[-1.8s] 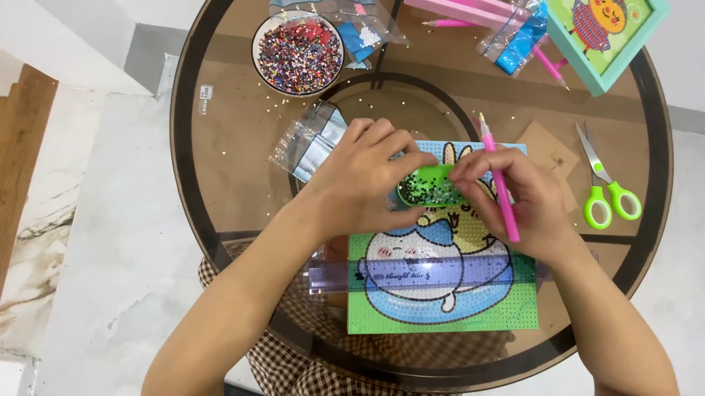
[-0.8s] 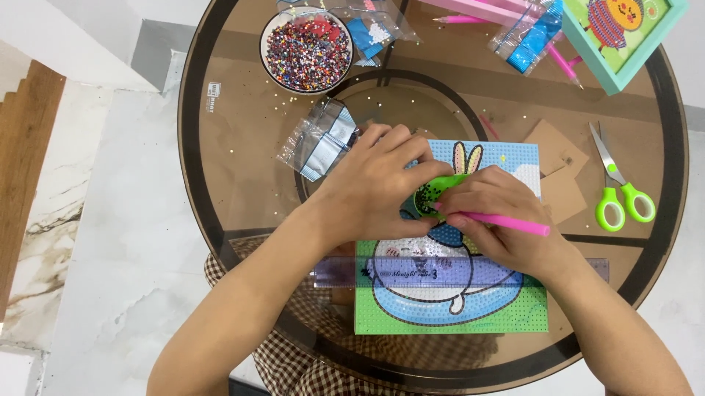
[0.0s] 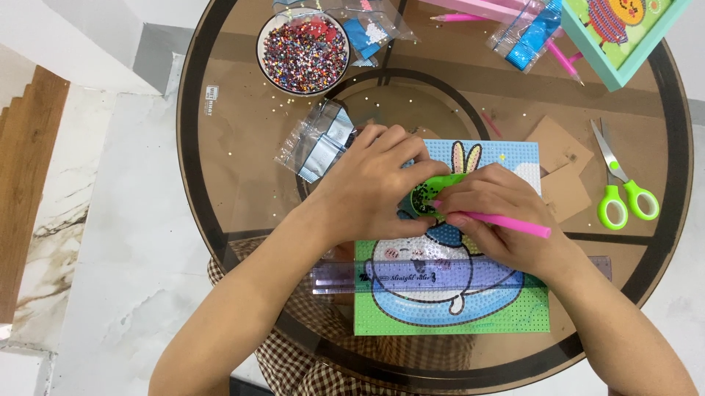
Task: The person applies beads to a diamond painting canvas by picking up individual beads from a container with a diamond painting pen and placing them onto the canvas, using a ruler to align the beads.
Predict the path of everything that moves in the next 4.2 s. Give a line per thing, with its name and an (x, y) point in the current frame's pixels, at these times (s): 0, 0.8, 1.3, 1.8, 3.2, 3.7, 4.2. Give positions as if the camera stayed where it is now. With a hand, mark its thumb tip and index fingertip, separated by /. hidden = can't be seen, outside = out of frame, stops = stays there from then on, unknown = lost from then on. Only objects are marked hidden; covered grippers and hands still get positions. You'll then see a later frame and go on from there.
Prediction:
green oval bead tray: (445, 194) (444, 180) (440, 163) (423, 135) (414, 148) stops
pink diamond painting pen: (492, 219) (606, 262) (573, 286) (503, 209) (611, 317) (596, 259) (592, 185)
transparent purple ruler: (462, 274) (462, 274) (462, 274) (462, 274) (455, 282) (454, 256) (464, 221)
left hand: (430, 216)/(443, 170) (426, 202)/(438, 154) (422, 187)/(432, 140) (410, 157)/(407, 110) (403, 176)/(399, 110) (406, 168)/(406, 106) (413, 230)/(422, 95)
right hand: (445, 220)/(444, 211) (560, 255)/(555, 251) (528, 281)/(526, 281) (466, 216)/(458, 213) (557, 335)/(592, 330) (573, 269)/(570, 267) (553, 215)/(571, 188)

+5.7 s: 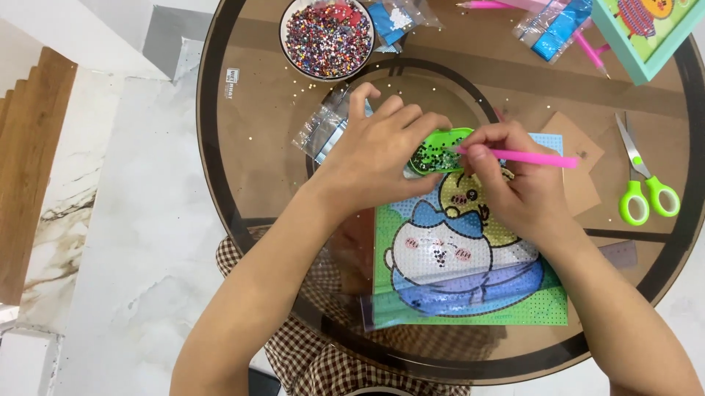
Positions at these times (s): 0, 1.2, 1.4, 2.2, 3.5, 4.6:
pink diamond painting pen: (517, 156) (497, 166) (496, 170) (488, 179) (521, 174) (495, 206)
right hand: (473, 151)/(469, 144) (457, 162)/(455, 158) (453, 164)/(451, 158) (447, 172)/(444, 170) (473, 182)/(468, 178) (462, 220)/(456, 217)

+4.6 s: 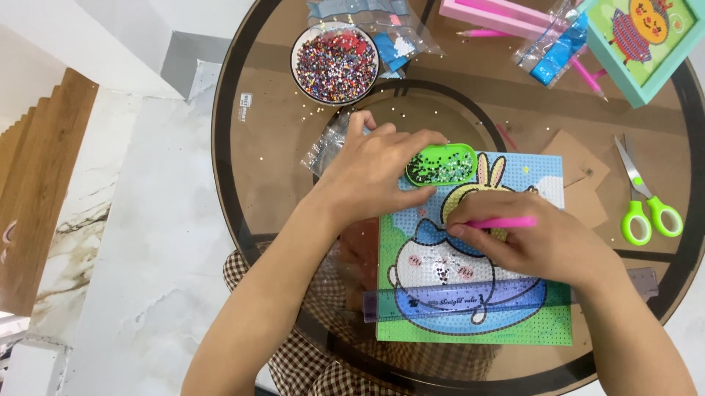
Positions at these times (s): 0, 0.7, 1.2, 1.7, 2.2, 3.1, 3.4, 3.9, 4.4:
green oval bead tray: (441, 165) (435, 193) (435, 193) (435, 193) (435, 170) (436, 184) (437, 183) (437, 184) (431, 171)
pink diamond painting pen: (493, 223) outside (673, 291) (671, 313) (550, 182) (480, 198) (477, 197) (479, 196) (544, 212)
transparent purple ruler: (511, 295) (511, 295) (493, 257) (507, 296) (511, 278) stops
left hand: (429, 188)/(439, 142) (411, 298)/(425, 243) (356, 290)/(381, 261) (371, 350)/(385, 319) (428, 188)/(415, 142) (430, 192)/(427, 159) (431, 191)/(427, 159) (431, 194)/(428, 159) (430, 187)/(415, 147)
right hand: (461, 237)/(455, 233) (647, 298)/(671, 293) (620, 281)/(647, 295) (622, 319)/(644, 326) (485, 183)/(472, 169) (442, 186)/(438, 183) (440, 185)/(436, 183) (441, 184)/(437, 182) (489, 213)/(485, 202)

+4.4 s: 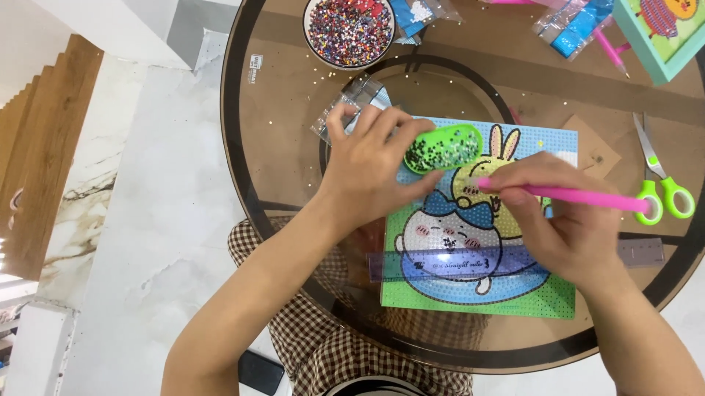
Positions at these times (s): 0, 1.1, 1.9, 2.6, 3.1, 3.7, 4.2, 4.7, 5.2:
green oval bead tray: (443, 148) (448, 166) (448, 173) (448, 174) (448, 175) (440, 155) (437, 151) (435, 153) (438, 165)
pink diamond painting pen: (559, 194) (503, 192) (495, 194) (495, 196) (497, 194) (527, 193) (505, 199) (501, 211) outside
left hand: (441, 166)/(427, 124) (440, 180)/(438, 139) (440, 188)/(441, 146) (438, 190)/(441, 147) (439, 191)/(442, 148) (436, 170)/(426, 128) (435, 168)/(422, 125) (433, 172)/(420, 128) (413, 218)/(419, 178)
right hand: (501, 193)/(498, 182) (467, 192)/(461, 177) (459, 196)/(456, 182) (459, 197)/(456, 183) (460, 198)/(455, 183) (482, 203)/(478, 194) (477, 210)/(468, 204) (469, 221)/(460, 210) (648, 259)/(650, 246)

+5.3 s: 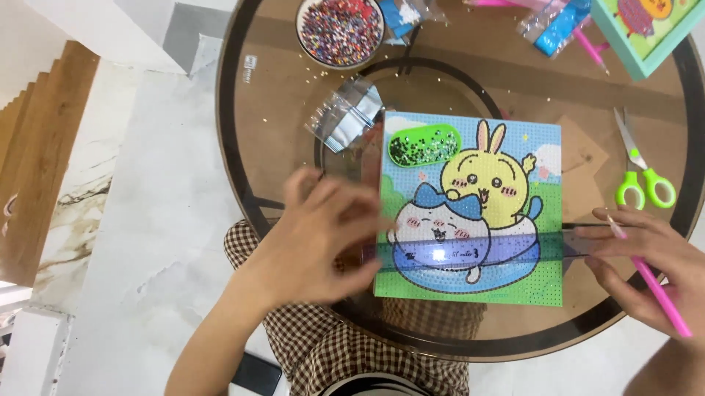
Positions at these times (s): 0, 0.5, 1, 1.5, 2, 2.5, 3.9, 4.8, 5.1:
pink diamond painting pen: (649, 276) (622, 227) (663, 288) (514, 173) (489, 173) (474, 177) (486, 170) (621, 256) (663, 283)
transparent purple ruler: (501, 250) (486, 192) (499, 247) (505, 246) stops
left hand: (376, 265)/(393, 227) (363, 203)/(375, 178) (378, 287)/(382, 227) (422, 172)/(406, 95) (420, 168)/(420, 125) (419, 171)/(420, 128) (414, 155)/(406, 115) (414, 159)/(402, 121) (394, 226)/(405, 181)
right hand: (592, 271)/(595, 253) (584, 221)/(585, 216) (607, 294)/(603, 269) (471, 156)/(462, 136) (442, 169)/(442, 153) (431, 176)/(427, 169) (450, 186)/(445, 179) (662, 206)/(636, 189) (604, 282)/(626, 268)

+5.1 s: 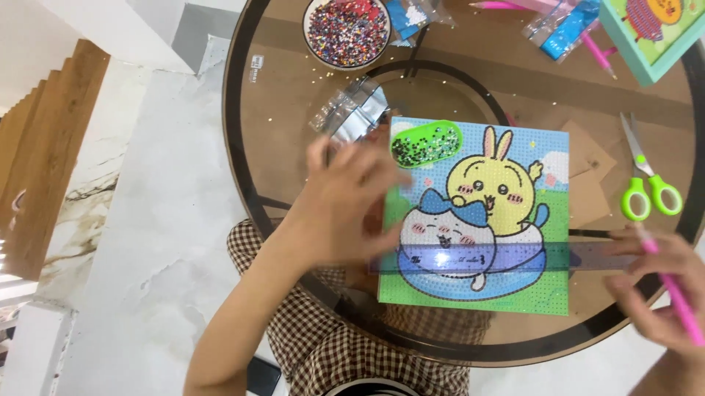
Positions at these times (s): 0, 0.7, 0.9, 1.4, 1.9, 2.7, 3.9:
pink diamond painting pen: (671, 286) (629, 213) (665, 264) (622, 207) (485, 167) (466, 176) (506, 170)
transparent purple ruler: (513, 257) (486, 194) (497, 245) (509, 245) stops
left hand: (397, 228)/(409, 182) (352, 207)/(373, 191) (369, 274)/(381, 252) (428, 182)/(411, 114) (416, 169)/(406, 128) stops
right hand: (610, 284)/(632, 271) (583, 220)/(593, 212) (614, 258)/(615, 252) (702, 200)/(594, 177) (453, 170)/(450, 161) (441, 177)/(433, 169) (474, 177)/(466, 168)

